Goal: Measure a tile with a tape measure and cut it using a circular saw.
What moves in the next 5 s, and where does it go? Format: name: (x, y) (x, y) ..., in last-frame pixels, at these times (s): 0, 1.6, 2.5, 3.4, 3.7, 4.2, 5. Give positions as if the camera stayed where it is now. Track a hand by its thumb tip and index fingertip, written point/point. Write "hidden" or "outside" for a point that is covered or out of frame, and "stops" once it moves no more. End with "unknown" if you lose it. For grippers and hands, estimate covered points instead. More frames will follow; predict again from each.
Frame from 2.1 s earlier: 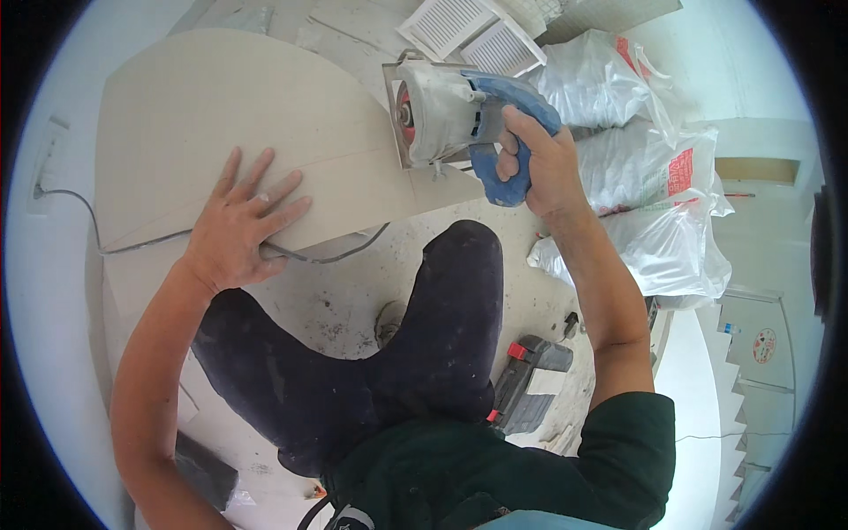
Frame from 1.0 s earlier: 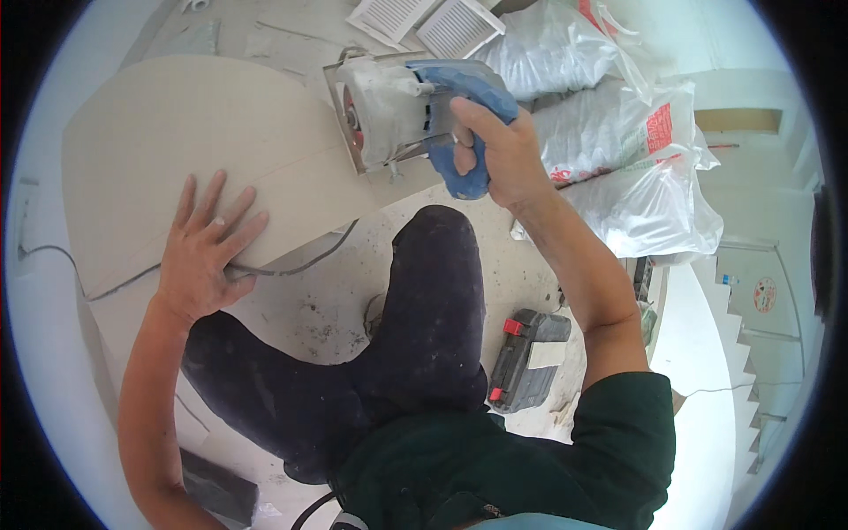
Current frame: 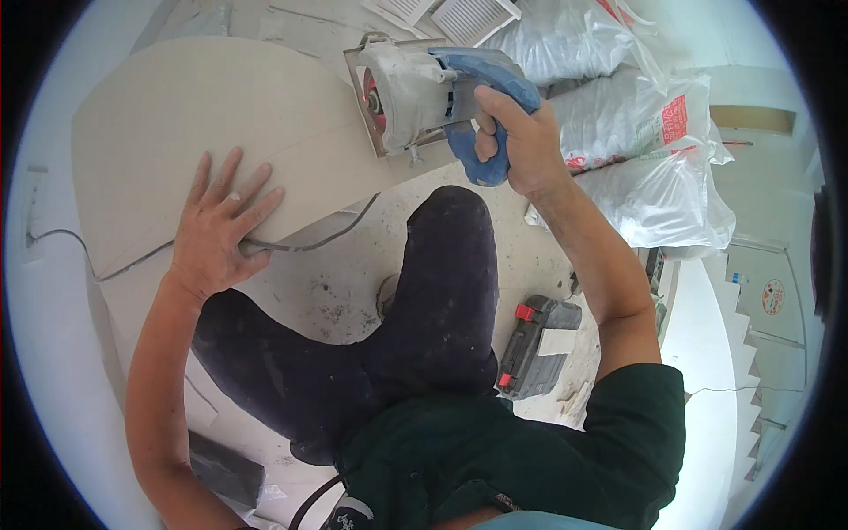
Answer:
large beige tile with curved edge: (228, 139) (225, 140) (219, 151) stops
right hand: (482, 91)/(484, 108) (470, 82)/(476, 99) (479, 85)/(477, 93) (487, 92)/(488, 104) (494, 97)/(493, 111) (494, 103)/(491, 111) (504, 121)/(499, 125)

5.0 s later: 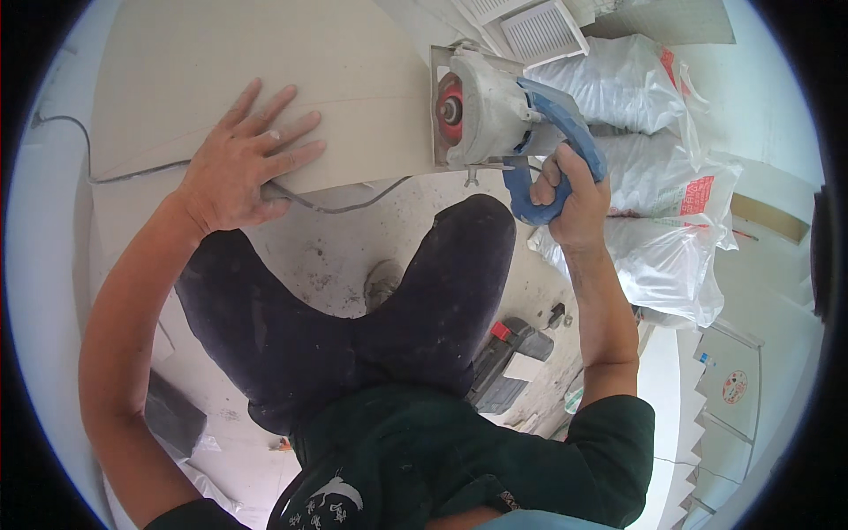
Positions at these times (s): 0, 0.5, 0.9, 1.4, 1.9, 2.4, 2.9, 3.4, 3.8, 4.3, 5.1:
circular saw with blue handle: (506, 119) (509, 126) (507, 131) (508, 135) (508, 140) (510, 143) (510, 148) (510, 157) (510, 154) (505, 143) (502, 147)
large beige tile with curved edge: (268, 82) (279, 74) stops
gray power cord: (299, 200) (315, 194) (319, 195) (320, 197) (322, 196) (327, 198) (327, 200) (327, 203) (320, 204) (330, 204) (323, 200)
right hand: (564, 146)/(556, 148) (559, 155)/(554, 165) (557, 160)/(551, 176) unknown

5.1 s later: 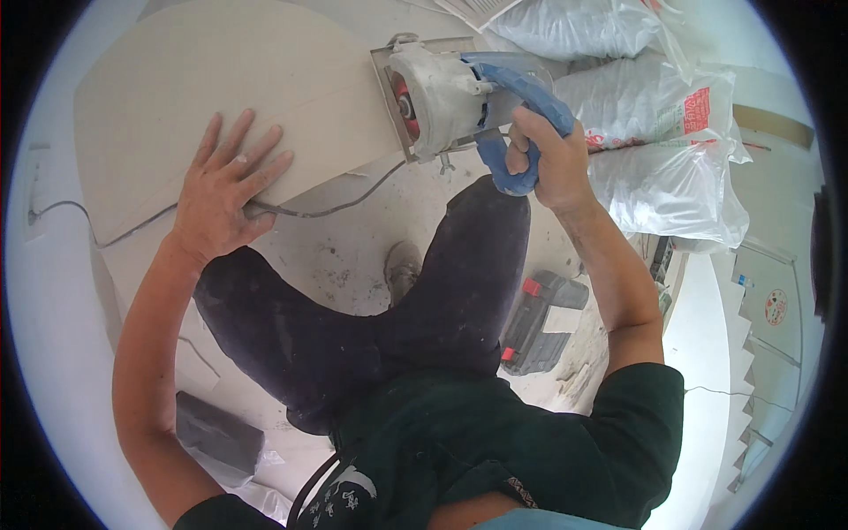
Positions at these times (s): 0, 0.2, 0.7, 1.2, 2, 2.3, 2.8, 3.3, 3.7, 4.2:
circular saw with blue handle: (464, 106) (463, 104) (468, 110) (464, 109) (531, 68) (537, 67) (536, 62) (520, 65) (502, 65) (489, 74)
large beige tile with curved edge: (236, 103) (233, 104) (235, 110) (232, 117) (211, 150) (195, 158) (207, 205) (208, 208) (228, 201) (235, 188)
gray power cord: (281, 211) (277, 215) (274, 219) (278, 235) (273, 308) (358, 225) stops
left hand: (252, 217)/(290, 153) (257, 217)/(289, 154) (260, 220)/(293, 156) (265, 225)/(295, 164) (305, 227)/(309, 215) (294, 185)/(303, 169) (227, 288)/(238, 274) (178, 314)/(192, 306) (161, 298)/(172, 302) (93, 199)/(75, 203)
right hand: (520, 112)/(511, 118) (518, 114)/(514, 128) (523, 120)/(519, 123) (524, 113)/(516, 114) (635, 103)/(602, 84) (649, 115)/(613, 93) (657, 119)/(617, 95) (643, 120)/(605, 101) (624, 105)/(588, 89) (628, 119)/(590, 104)

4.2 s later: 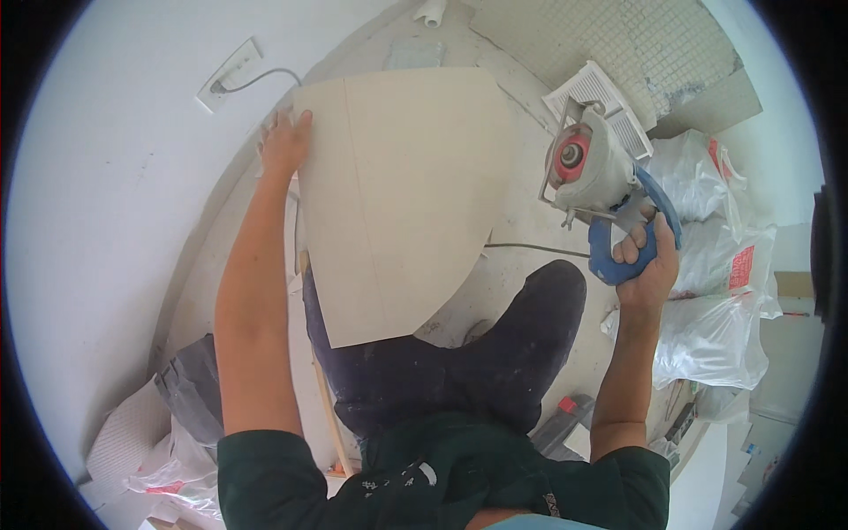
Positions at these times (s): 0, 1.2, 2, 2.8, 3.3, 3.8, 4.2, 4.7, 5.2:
circular saw with blue handle: (604, 183) (483, 163) (455, 129) (390, 51) (383, 64) stops
large beige tile with curved edge: (398, 199) (393, 239) (398, 249) (388, 222) (389, 221) (390, 217) (392, 215) (396, 212) (398, 212)
gray power cord: (510, 245) (510, 245) (413, 368) (357, 300) stops
left hand: (314, 118)/(289, 108) (505, 354)/(471, 296) (415, 383)/(410, 369) (456, 349)/(436, 309) (444, 350)/(442, 318) (447, 350)/(445, 317) (447, 350)/(447, 316) (452, 352)/(451, 318) (452, 380)/(448, 357)
right hand: (663, 216)/(647, 209) (566, 143)/(545, 158) (507, 90)/(497, 103) (410, 16)/(416, 27) (402, 29)/(409, 39) (408, 26)/(415, 37) stops

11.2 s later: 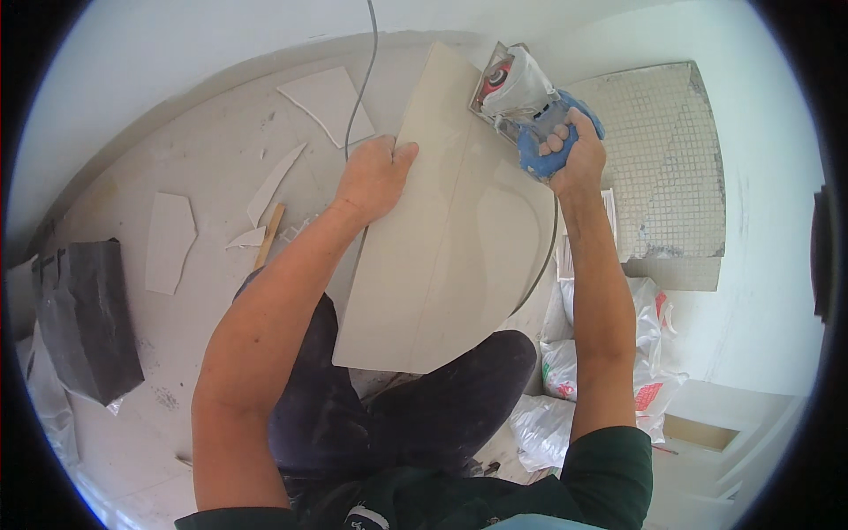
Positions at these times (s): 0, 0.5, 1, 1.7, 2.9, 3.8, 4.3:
large beige tile with curved edge: (452, 217) (451, 215) (454, 218) (451, 210) (451, 204) stops
left hand: (413, 147)/(393, 164) (411, 143)/(392, 160) (410, 143)/(392, 162) (410, 134)/(390, 154) (411, 125)/(390, 146) (413, 118)/(395, 139) (415, 116)/(397, 137)

